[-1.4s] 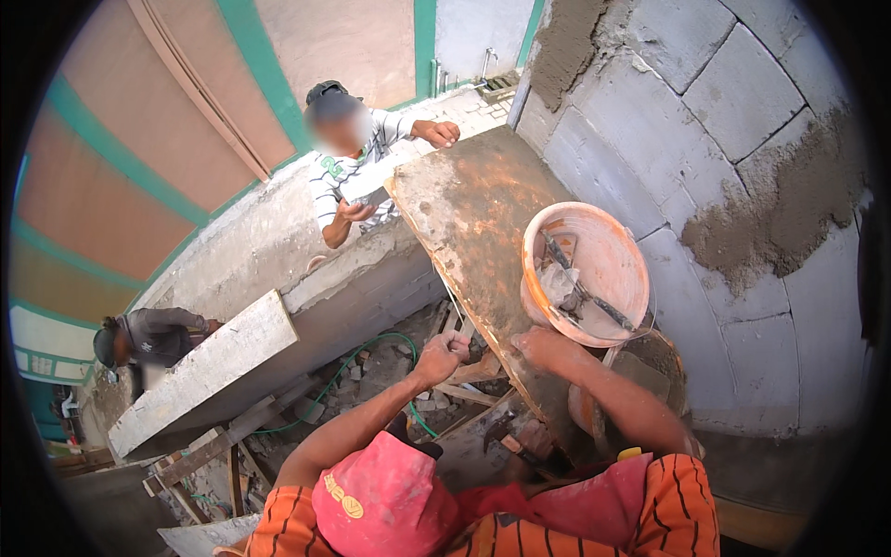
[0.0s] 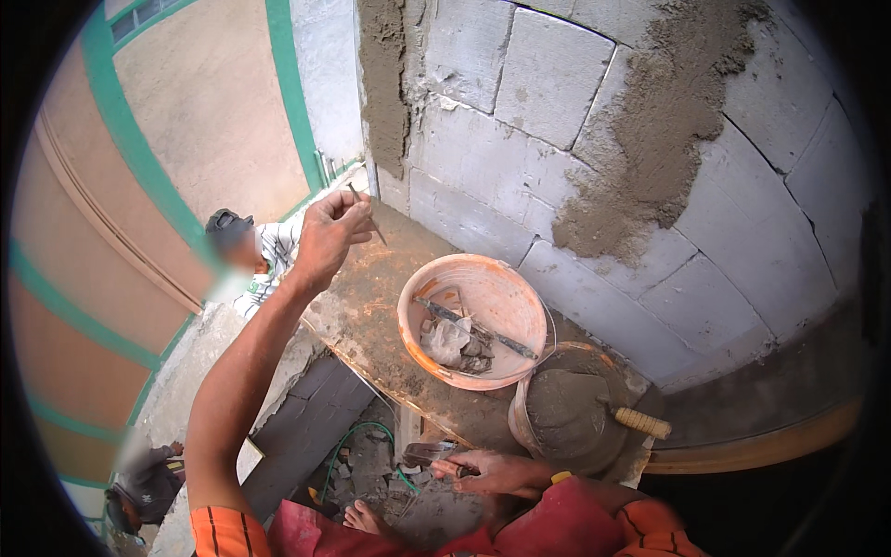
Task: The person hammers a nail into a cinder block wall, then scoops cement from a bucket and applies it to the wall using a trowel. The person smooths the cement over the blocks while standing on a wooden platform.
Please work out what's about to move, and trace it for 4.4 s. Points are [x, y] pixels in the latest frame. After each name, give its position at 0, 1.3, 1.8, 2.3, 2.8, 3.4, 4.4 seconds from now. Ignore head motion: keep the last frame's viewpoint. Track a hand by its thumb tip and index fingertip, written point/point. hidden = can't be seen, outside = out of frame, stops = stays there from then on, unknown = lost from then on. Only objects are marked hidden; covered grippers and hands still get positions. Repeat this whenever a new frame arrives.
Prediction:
claw hammer with taped wooden handle: [454, 466] [611, 137] [606, 134] [605, 134] [604, 123] [590, 138] [605, 115]
long steel nail: [366, 214] [520, 96] [515, 95] [524, 93] [518, 93] hidden [516, 96]
left hand: [367, 203]/[369, 206] [531, 105]/[524, 98] [528, 103]/[522, 91] [533, 103]/[529, 91] [530, 100]/[521, 89] [530, 110]/[524, 102] [529, 106]/[521, 99]
right hand: [452, 483]/[438, 465] [626, 187]/[628, 155] [621, 181]/[621, 145] [619, 182]/[622, 145] [622, 170]/[622, 135] [613, 179]/[612, 144] [622, 165]/[620, 128]

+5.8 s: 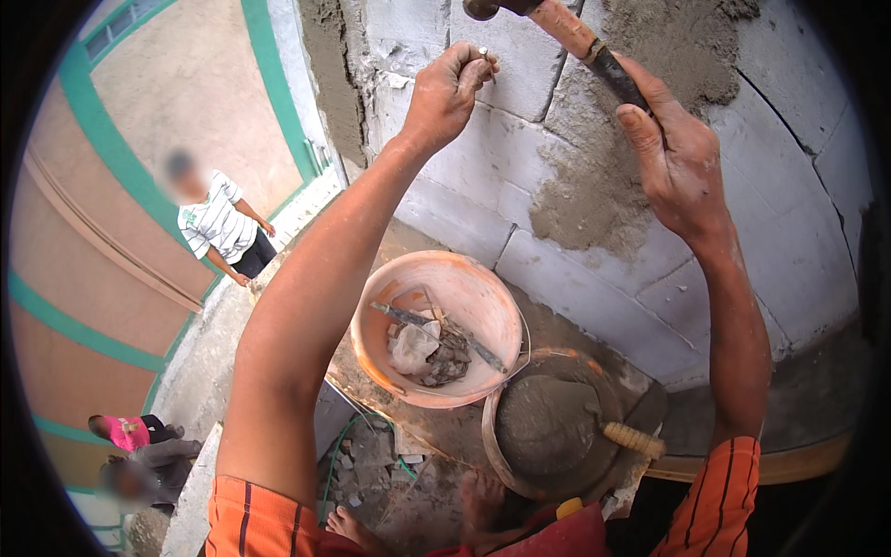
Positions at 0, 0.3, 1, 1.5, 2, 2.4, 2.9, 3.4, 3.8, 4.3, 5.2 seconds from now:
claw hammer with taped wooden handle: [588, 47] [552, 76] [553, 69] [632, 58] [659, 69] [653, 71] [649, 79] [647, 83] [646, 86] [623, 116] [604, 111]
left hand: [486, 61]/[491, 66] [484, 62]/[486, 66] [486, 59]/[489, 64] [454, 18]/outside outside outside outside outside outside outside outside
right hand: [622, 116]/[615, 69] [598, 130]/[587, 83] [596, 116]/[586, 77] [651, 119]/[652, 74] [669, 131]/[672, 87] [663, 134]/[667, 89] [658, 139]/[663, 94] [655, 143]/[660, 95] [653, 146]/[661, 99] [636, 170]/[641, 125] [628, 164]/[632, 123]

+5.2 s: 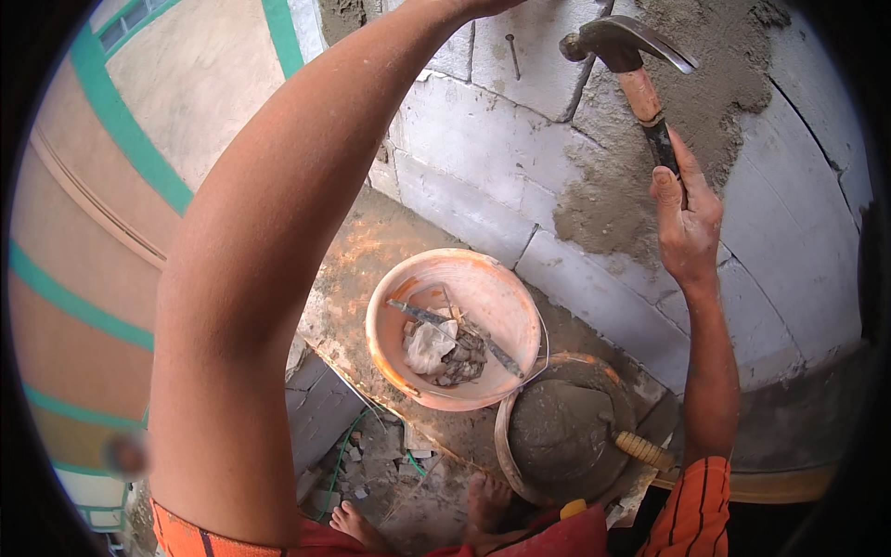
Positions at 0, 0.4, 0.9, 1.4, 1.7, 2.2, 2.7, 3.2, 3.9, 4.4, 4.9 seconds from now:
claw hammer with taped wooden handle: [649, 116] [659, 128] [658, 117] [656, 77] [657, 48] [647, 28] [618, 52] [646, 35] [634, 56] [600, 65] [650, 55]
left hand: outside outside outside [508, 41]/outside [523, 52]/outside [528, 49]/outside [532, 50]/outside [497, 6]/outside outside outside outside
right hand: [670, 172]/[676, 131] [672, 184]/[678, 139] [674, 173]/[675, 127] [685, 144]/[680, 90] [688, 119]/[680, 66] [677, 102]/[665, 53] [661, 106]/[650, 61] [668, 106]/[658, 59] [656, 117]/[650, 71] [641, 116]/[635, 74] [639, 128]/[638, 93]

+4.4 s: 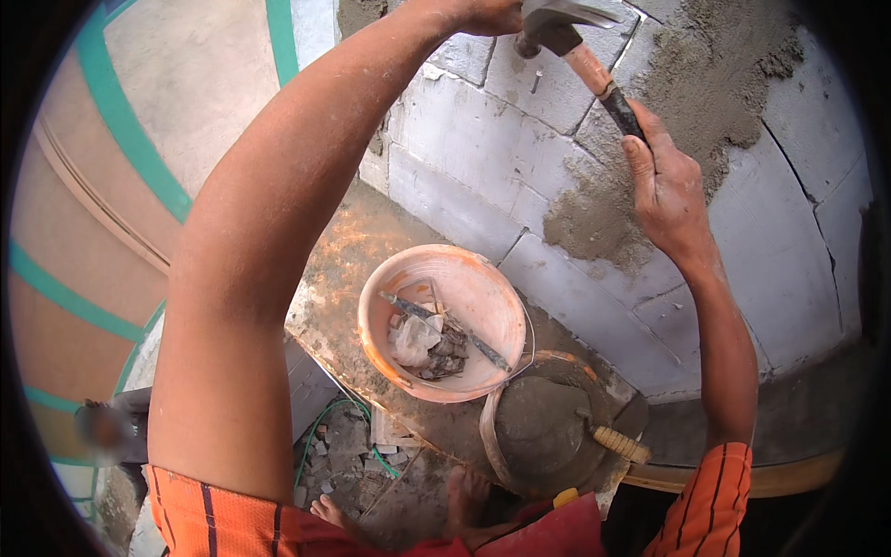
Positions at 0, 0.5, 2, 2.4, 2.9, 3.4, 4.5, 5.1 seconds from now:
claw hammer with taped wooden handle: [603, 86] [649, 83] [583, 118] [584, 115] [533, 152] [637, 204] [710, 309] [760, 13]
left hand: [515, 7]/outside outside [527, 13]/outside [511, 11]/outside [450, 24]/outside [462, 98]/[508, 59] [409, 467]/[423, 471] outside
right hand: [634, 137]/[632, 98] [630, 147]/[631, 114] [606, 156]/[610, 132] [599, 158]/[603, 134] [564, 194]/[564, 154] [640, 256]/[648, 223] [698, 346]/[688, 310] [793, 88]/[767, 60]

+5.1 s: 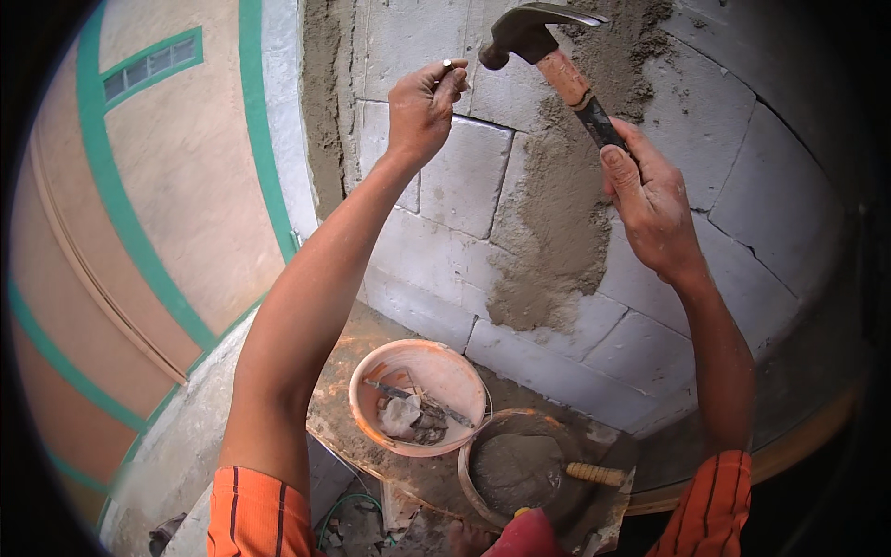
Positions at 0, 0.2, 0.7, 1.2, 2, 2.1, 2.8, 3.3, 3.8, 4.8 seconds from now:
claw hammer with taped wooden handle: [578, 96] [561, 84] [549, 23] [520, 68] [551, 50] [540, 52] [561, 56] [573, 58] [530, 91] [519, 74]
long steel nail: [451, 67] [462, 62] [458, 58] hidden hidden hidden [475, 97] hidden hidden hidden
left hand: [460, 70]/[463, 64] [473, 66]/[475, 63] [469, 65]/[471, 62] [475, 75]/[475, 70] [481, 58]/[473, 73] [483, 56]/[473, 69] [485, 65]/[473, 67] [447, 112]/[410, 64] [452, 112]/[414, 65] [470, 68]/[463, 66]
right hand: [607, 149]/[599, 129] [597, 129]/[592, 110] [588, 77]/[581, 41] [563, 103]/[560, 74] [574, 59]/[564, 38] [575, 47]/[561, 25] [574, 71]/[561, 46] [597, 63]/[593, 37] [569, 109]/[562, 80] [564, 97]/[537, 59]

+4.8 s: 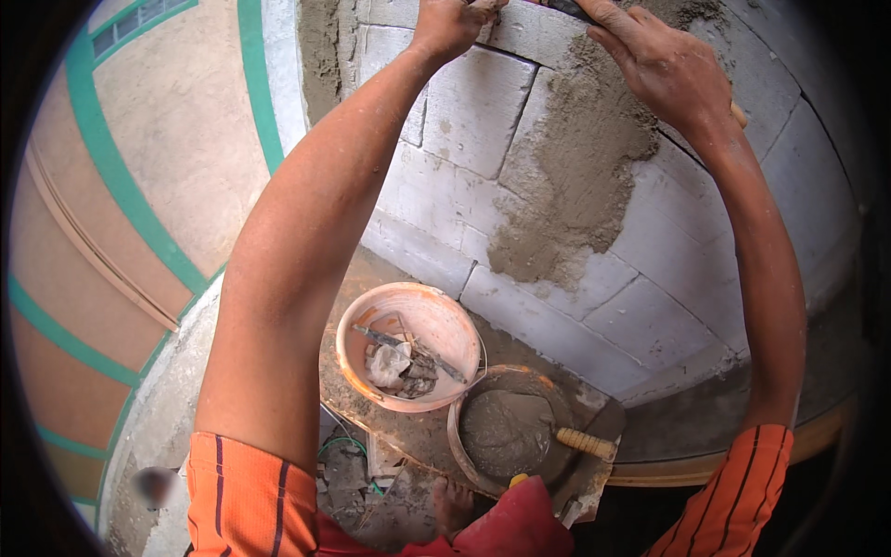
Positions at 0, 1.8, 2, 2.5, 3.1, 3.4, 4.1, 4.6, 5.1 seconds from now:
claw hammer with taped wooden handle: [554, 3] hidden hidden [677, 107] hidden hidden [674, 141] [680, 136] [673, 123]
left hand: outside [475, 40]/outside [473, 46]/outside [474, 45]/outside [473, 50]/outside [473, 49]/outside [457, 74]/[459, 38] [447, 64]/[455, 37] [453, 67]/[460, 45]
right hand: [602, 36]/outside outside outside outside [597, 21]/outside [599, 27]/[595, 14] [626, 6]/outside [596, 11]/[593, 2] [633, 1]/outside

